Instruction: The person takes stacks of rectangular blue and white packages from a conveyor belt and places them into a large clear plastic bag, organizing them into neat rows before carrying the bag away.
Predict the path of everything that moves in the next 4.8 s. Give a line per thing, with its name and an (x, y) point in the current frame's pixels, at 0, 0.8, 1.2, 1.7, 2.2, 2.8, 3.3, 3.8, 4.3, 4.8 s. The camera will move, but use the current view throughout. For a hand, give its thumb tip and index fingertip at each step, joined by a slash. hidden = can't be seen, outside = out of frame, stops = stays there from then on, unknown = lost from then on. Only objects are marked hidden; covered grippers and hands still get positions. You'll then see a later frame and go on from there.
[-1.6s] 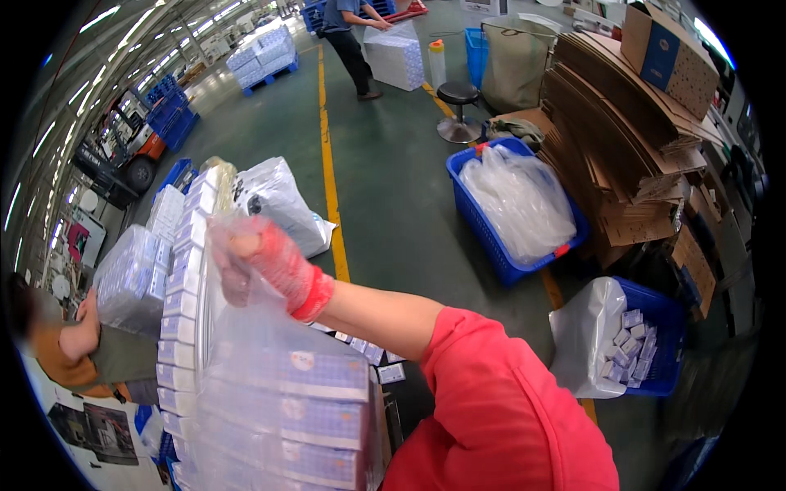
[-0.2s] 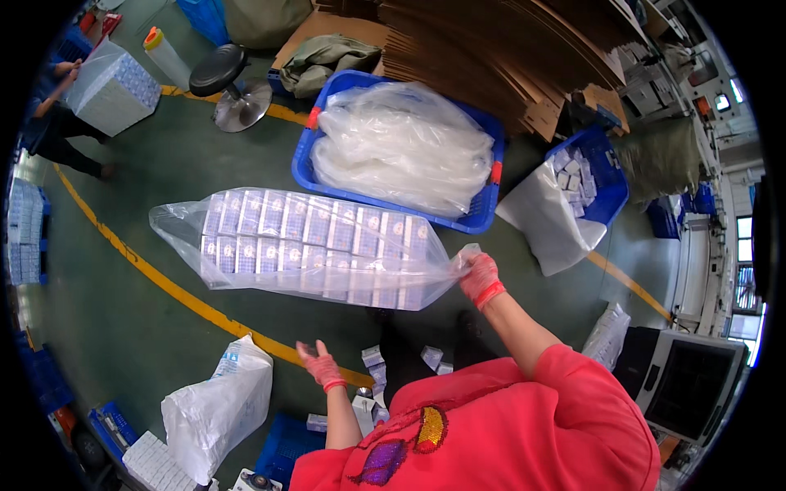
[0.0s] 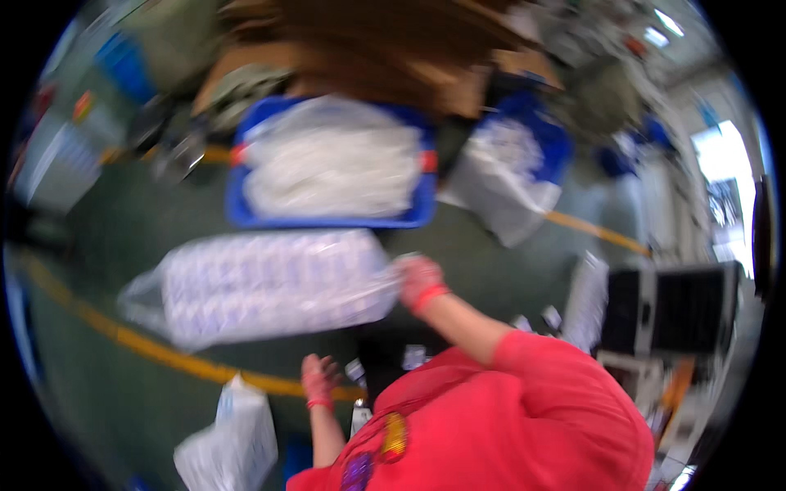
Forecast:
full clear plastic bag of tissue packs: (270, 288) hidden hidden hidden hidden hidden (311, 315) stops
partly filled clear plastic bag of tissue packs: (586, 302) (586, 302) (586, 302) (586, 302) (571, 299) (593, 295) (616, 310) (611, 377) (563, 422) (559, 440)
left hand: (311, 358)/(312, 355) (488, 203)/(483, 205) (597, 234)/(589, 231) (599, 270)/(604, 256) (579, 252)/(579, 247) (608, 228)/(604, 228) (645, 267)/(640, 270) (649, 362)/(641, 369) (608, 401)/(602, 405) (576, 406)/(570, 411)
right hand: (394, 275)/(392, 277) (533, 349)/(527, 354) (558, 345)/(548, 346) (578, 329)/(567, 347) (557, 342)/(556, 349) (575, 347)/(575, 348) (578, 352)/(578, 356) (551, 412)/(549, 420) (474, 458)/(472, 463) (508, 454)/(506, 469)

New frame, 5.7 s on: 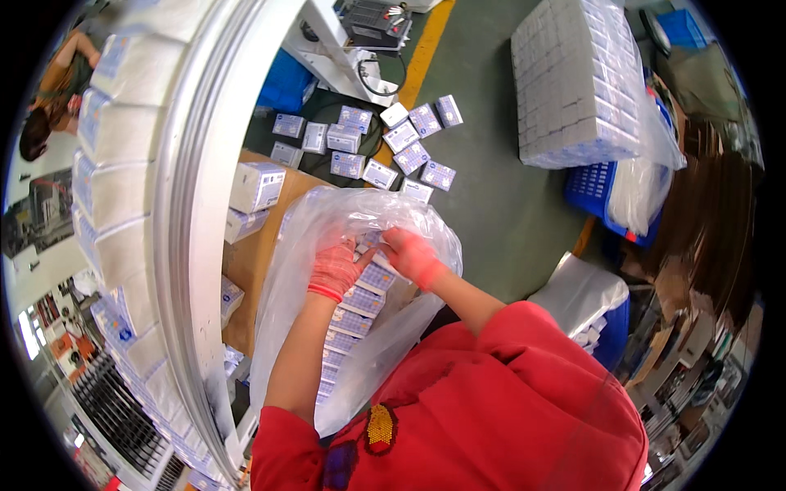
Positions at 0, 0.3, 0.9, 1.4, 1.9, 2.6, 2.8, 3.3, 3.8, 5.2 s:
partly filled clear plastic bag of tissue packs: (350, 307) (351, 302) (347, 287) (339, 291) (332, 309) (340, 325) (327, 357) (308, 373) (299, 388) (316, 338)
left hand: (373, 251)/(352, 225) (389, 263)/(360, 222) (375, 285)/(357, 236) (401, 285)/(365, 246) (397, 296)/(346, 261) (326, 352)/(317, 348) (322, 395)/(315, 392) (305, 379)/(306, 378) (304, 386)/(304, 380) (355, 390)/(352, 384)
right hand: (376, 259)/(384, 237) (391, 232)/(398, 217) (385, 377)/(365, 362) (399, 398)/(388, 384) (373, 451)/(369, 437) (458, 155)/(470, 141) (401, 202)/(393, 180) (303, 365)/(297, 359) (311, 385)/(301, 383) (344, 357)/(343, 349)

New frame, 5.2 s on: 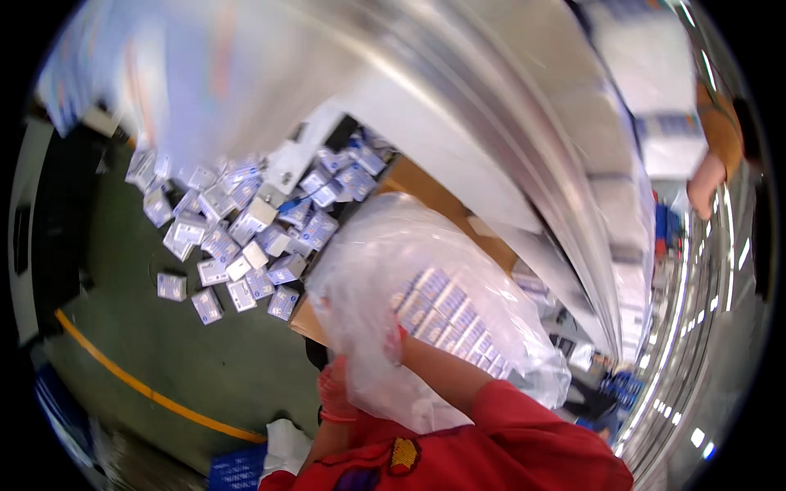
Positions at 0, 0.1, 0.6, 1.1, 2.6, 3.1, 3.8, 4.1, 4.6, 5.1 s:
partly filled clear plastic bag of tissue packs: (430, 313) (428, 322) (392, 337) (422, 330) (488, 343) stops
row of blue and white tissue packs: hidden hidden hidden hidden (591, 204) (597, 205) (632, 250) (611, 231) (603, 247) (606, 259)
left hand: (345, 360)/(351, 352) (316, 360)/(316, 353) (322, 401)/(300, 387) (378, 288)/(372, 254) (582, 145)/(587, 100) (570, 124)/(538, 60) (655, 169)/(663, 90) (613, 159)/(619, 73) (626, 207)/(617, 134) (611, 278)/(619, 205)
right hand: (347, 317)/(343, 307) (344, 323)/(337, 310) (440, 403)/(441, 395) (516, 321)/(514, 307) (620, 268)/(631, 254) (625, 264)/(630, 242) (631, 291)/(646, 263) (622, 276)/(633, 250) (617, 286)/(624, 263) (608, 291)/(623, 274)

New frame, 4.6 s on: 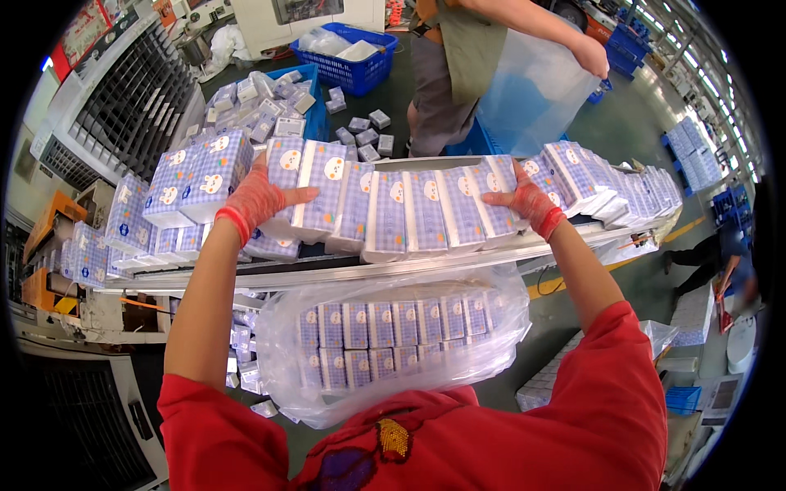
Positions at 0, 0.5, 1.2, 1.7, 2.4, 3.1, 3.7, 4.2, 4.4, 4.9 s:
row of blue and white tissue packs: (391, 206) (432, 199) (477, 308) (405, 372) (383, 370) (383, 370) (383, 370) (388, 365) (384, 363) (377, 372)
blue and white tissue pack: hidden hidden hidden (228, 158) (228, 158) (156, 150) hidden hidden hidden hidden
blue and white tissue pack: hidden hidden hidden hidden (294, 166) (248, 103) hidden hidden hidden hidden
blue and white tissue pack: hidden hidden (587, 257) (454, 326) (454, 326) hidden hidden (465, 319) (454, 323) (463, 353)
left hand: (312, 195)/(284, 156) (399, 228)/(339, 181) (394, 338)/(314, 269) (391, 362)/(350, 340) (195, 238)/(153, 196) (167, 176)/(151, 177) (232, 223)/(217, 194) (372, 391)/(344, 355) (360, 380)/(324, 350) (349, 377)/(310, 360)
right hand: (485, 201)/(508, 160) (507, 204)/(530, 166) (569, 285)/(595, 230) (419, 364)/(444, 326) (268, 171)/(301, 100) (245, 123)/(291, 72) (273, 207)/(310, 164) (477, 337)/(493, 311) (464, 328)/(454, 302) (474, 361)/(473, 335)

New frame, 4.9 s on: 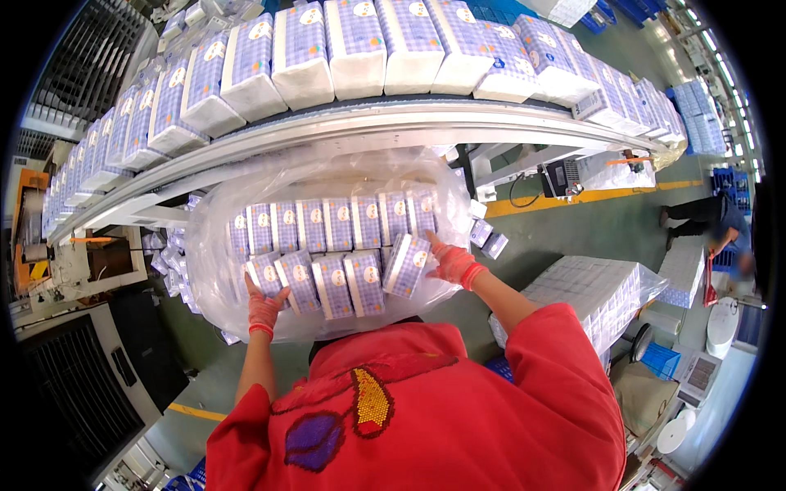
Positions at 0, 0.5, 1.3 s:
partly filled clear plastic bag of tissue packs: (329, 243) (342, 243) (348, 245)
row of blue and white tissue packs: (317, 284) (348, 276) (373, 270)
blue and white tissue pack: (407, 264) (431, 261) (452, 265)
left hand: (286, 290)/(249, 273) (321, 288)/(276, 262) (344, 308)/(302, 273)
right hand: (422, 274)/(423, 243) (457, 334)/(460, 325) (445, 275)/(477, 248)

